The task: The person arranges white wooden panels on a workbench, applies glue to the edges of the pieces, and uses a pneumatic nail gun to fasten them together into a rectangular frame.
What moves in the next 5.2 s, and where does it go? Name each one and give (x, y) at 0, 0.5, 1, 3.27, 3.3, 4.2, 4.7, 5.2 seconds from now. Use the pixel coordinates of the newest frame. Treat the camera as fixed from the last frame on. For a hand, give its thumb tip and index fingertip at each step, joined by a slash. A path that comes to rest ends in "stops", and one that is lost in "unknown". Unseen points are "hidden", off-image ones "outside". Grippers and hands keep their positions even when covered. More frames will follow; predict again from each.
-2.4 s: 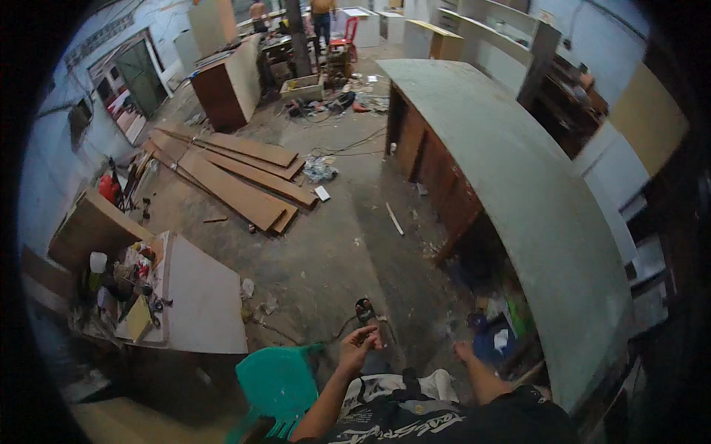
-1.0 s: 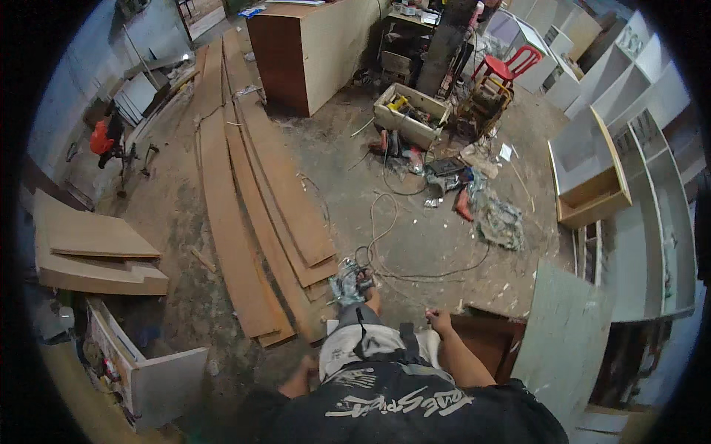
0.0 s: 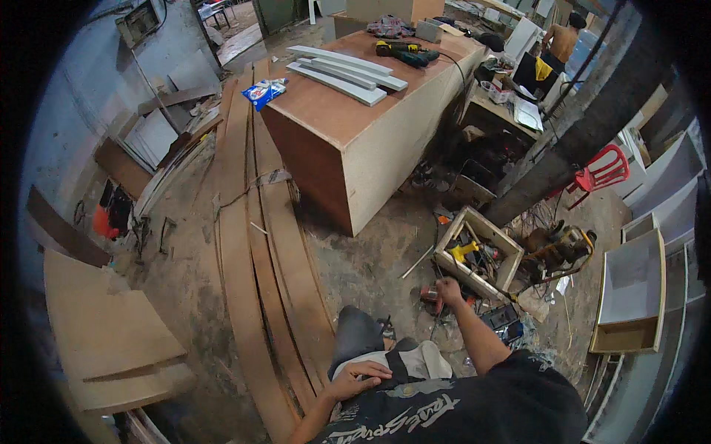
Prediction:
long white wooden panel: (340, 58) (340, 58) (340, 58) (340, 58) (340, 58) (367, 53) (361, 59) (368, 59)
short white wooden panel: (358, 72) (358, 72) (366, 60) (443, 70) (441, 78) (444, 125) (442, 156) (428, 221)
short white wooden panel: (337, 73) (337, 73) (337, 73) (365, 65) stops
left hand: (381, 382)/(388, 377) (341, 212)/(351, 212) (339, 80)/(332, 70) (360, 72)/(356, 52) (360, 69)/(357, 52) (365, 53)/(372, 44) (352, 55)/(358, 55) (361, 58)/(364, 56)
right hand: (436, 280)/(435, 288) (377, 114)/(379, 109) (380, 83)/(394, 59) (430, 97)/(435, 114) (429, 103)/(433, 122) (423, 154)/(424, 166) (424, 176)/(417, 198) (410, 238)/(403, 258)

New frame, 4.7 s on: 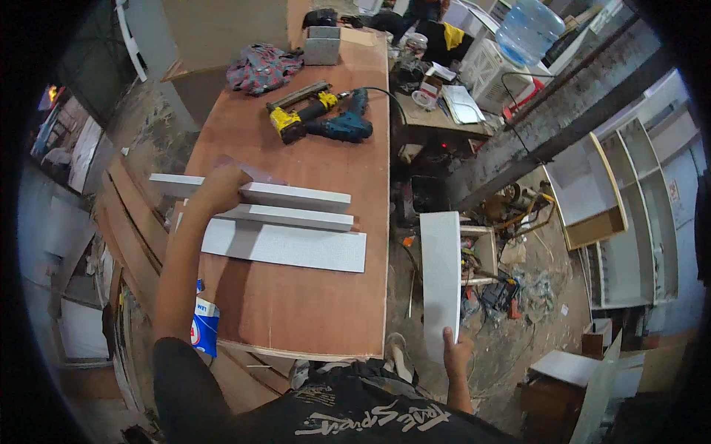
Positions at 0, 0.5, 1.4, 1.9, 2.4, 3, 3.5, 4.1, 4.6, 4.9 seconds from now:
long white wooden panel: (251, 191) (257, 183) (270, 171) (274, 157) stops
short white wooden panel: (441, 283) (441, 324) (430, 344) (422, 337) (421, 347) (448, 325) (459, 246) (334, 219) (261, 183) (261, 184)
short white wooden panel: (276, 215) (276, 215) (276, 215) (276, 215) (276, 215) (273, 218) (282, 260) (326, 291) (336, 288) (334, 287)
left hand: (236, 195)/(244, 188) (248, 188)/(250, 180) (267, 172)/(272, 161) (268, 162)/(277, 146) (276, 186)/(271, 155) (269, 220)/(263, 204) (274, 263)/(271, 249) (339, 303)/(329, 287) (356, 302)/(349, 282) (359, 300)/(350, 281)
right hand: (448, 326)/(446, 340) (442, 353)/(442, 364) (431, 372)/(437, 385) (424, 366)/(430, 381) (421, 372)/(427, 385) (443, 346)/(436, 359) (461, 292)/(453, 293) (400, 251)/(407, 242) (301, 192)/(313, 187) (307, 192)/(320, 181)

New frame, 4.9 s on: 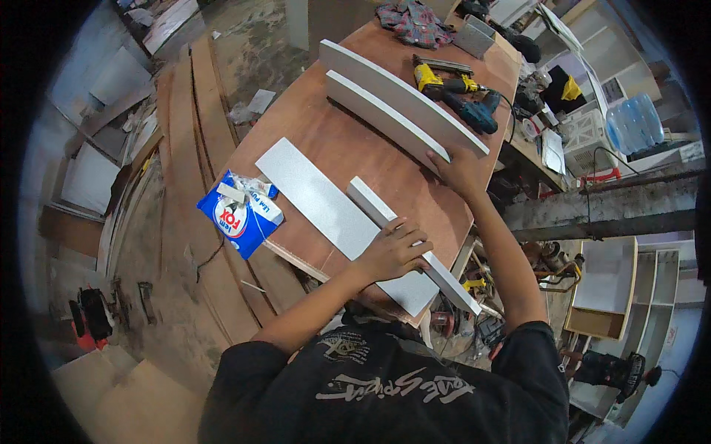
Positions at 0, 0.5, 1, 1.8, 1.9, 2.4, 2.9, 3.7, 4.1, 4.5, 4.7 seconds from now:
short white wooden panel: (389, 120) (435, 159) (478, 202) (453, 235) (451, 237) (436, 239) (433, 235) (460, 228) (464, 224) (469, 219) (469, 215)
short white wooden panel: (413, 245) (405, 235) (365, 162) (444, 55) (449, 68) (445, 70) (443, 68) (459, 68) stops
left hand: (428, 268)/(430, 247) (402, 244)/(416, 232) (347, 158)/(364, 147) (429, 54)/(445, 47) (441, 63)/(455, 57) (440, 60)/(448, 53) (441, 59)/(442, 48) (454, 197)/(462, 177) (479, 166)/(485, 150) (467, 163)/(485, 149) (461, 145)/(483, 141)
right hand: (431, 151)/(441, 149) (469, 206)/(474, 209) (497, 263)/(501, 265) (454, 299)/(460, 301) (455, 300)/(462, 301) (449, 305)/(459, 299) (449, 303)/(460, 293) (447, 293)/(455, 290) (442, 280)/(462, 265) (443, 275)/(461, 260) (445, 274)/(463, 257)

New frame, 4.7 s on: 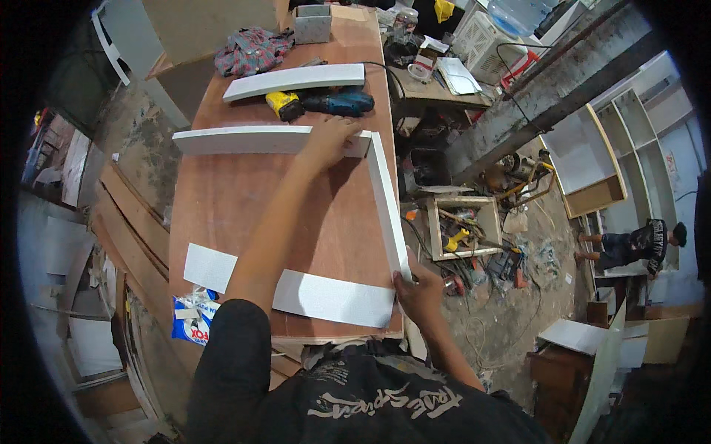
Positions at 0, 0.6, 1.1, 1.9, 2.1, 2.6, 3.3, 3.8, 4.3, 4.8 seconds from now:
long white wooden panel: (272, 140) (279, 142) (288, 137) (288, 129) (288, 129) (288, 129) (288, 129) (288, 130) (286, 130) (284, 135)
short white wooden panel: (389, 208) (390, 194) (394, 190) (415, 200) (414, 199) (395, 178) (394, 182) (393, 190) stops
long white wooden panel: (287, 291) hidden hidden (285, 277) (285, 274) (290, 274) (294, 286) (291, 294) stops
left hand: (347, 143)/(364, 125) (373, 124)/(378, 116) (377, 124)/(384, 109) (322, 311)/(317, 257) (326, 304)/(313, 258) (318, 289)/(316, 269) (333, 314)/(338, 276) (267, 146)/(261, 118) (256, 143)/(259, 121) (253, 145)/(255, 131)
right hand: (398, 276)/(406, 249) (393, 260)/(401, 234) (391, 255)/(400, 231) (423, 238)/(431, 213) (423, 239)/(431, 214) (400, 238)/(408, 214) (398, 245)/(407, 218) (396, 264)/(406, 238) (397, 266)/(408, 241) (396, 269)/(405, 247)

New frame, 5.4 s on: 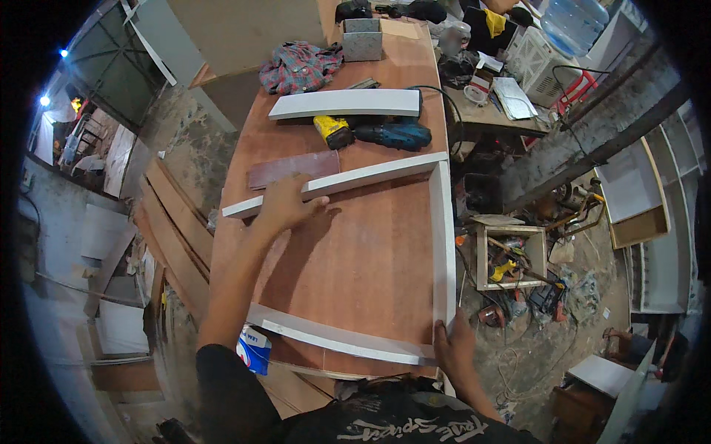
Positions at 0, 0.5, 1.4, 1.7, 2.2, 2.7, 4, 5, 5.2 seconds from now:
long white wooden panel: (333, 183) (333, 168) (314, 155) (329, 155) (344, 152) (335, 152) (325, 152) (332, 149) (332, 149)
left hand: (314, 193)/(310, 181) (304, 194)/(312, 151) (272, 163)/(281, 145) (295, 160)/(305, 138) (340, 158)/(353, 128) (420, 161)/(436, 160) (412, 158)/(425, 155) (411, 204)/(438, 155) (330, 310)/(324, 267)
right hand: (439, 324)/(453, 302) (438, 324)/(451, 299) (435, 324)/(447, 300) (435, 324)/(446, 301) (427, 324)/(445, 297) (417, 321)/(437, 296) (413, 313)/(432, 294) (436, 319)/(454, 288) (429, 363)/(451, 321)

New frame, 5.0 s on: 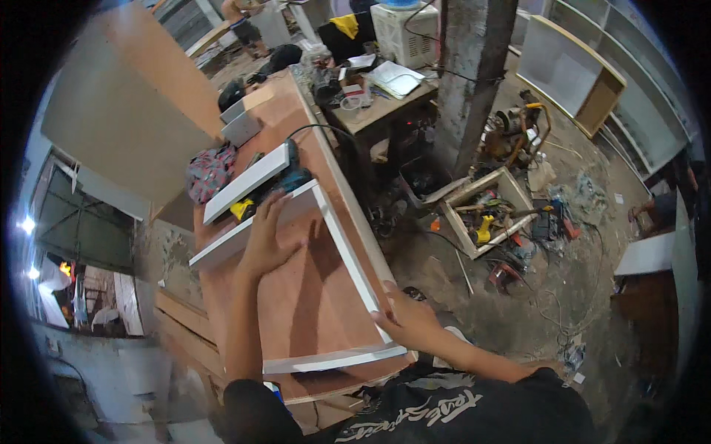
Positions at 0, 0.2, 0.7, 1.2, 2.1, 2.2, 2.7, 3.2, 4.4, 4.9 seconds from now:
long white wooden panel: (322, 361) (322, 361) (322, 361) (299, 348) (301, 341) (306, 337) (315, 332) (318, 340) (319, 372) (315, 373)
blue and white glue pouch: (273, 392) (273, 392) (273, 392) (269, 379) (275, 382) (277, 385) (267, 403) (250, 399) (218, 333) (233, 325)
left hand: (300, 240)/(289, 196) (287, 344)/(267, 315) (294, 372)/(277, 383) (260, 391)/(263, 390) (266, 393)/(265, 380) (265, 393)/(264, 379) (253, 411)/(256, 393) (230, 410)/(227, 390) (200, 331)/(212, 313) (219, 314)/(233, 306)
right hand: (376, 316)/(386, 282) (398, 355)/(399, 311) (410, 346)/(417, 302) (335, 358)/(317, 331) (339, 337)/(324, 325) (343, 328)/(327, 317) (347, 332)/(341, 318) (349, 342)/(344, 335) (334, 374)/(326, 365) (335, 374)/(324, 365)

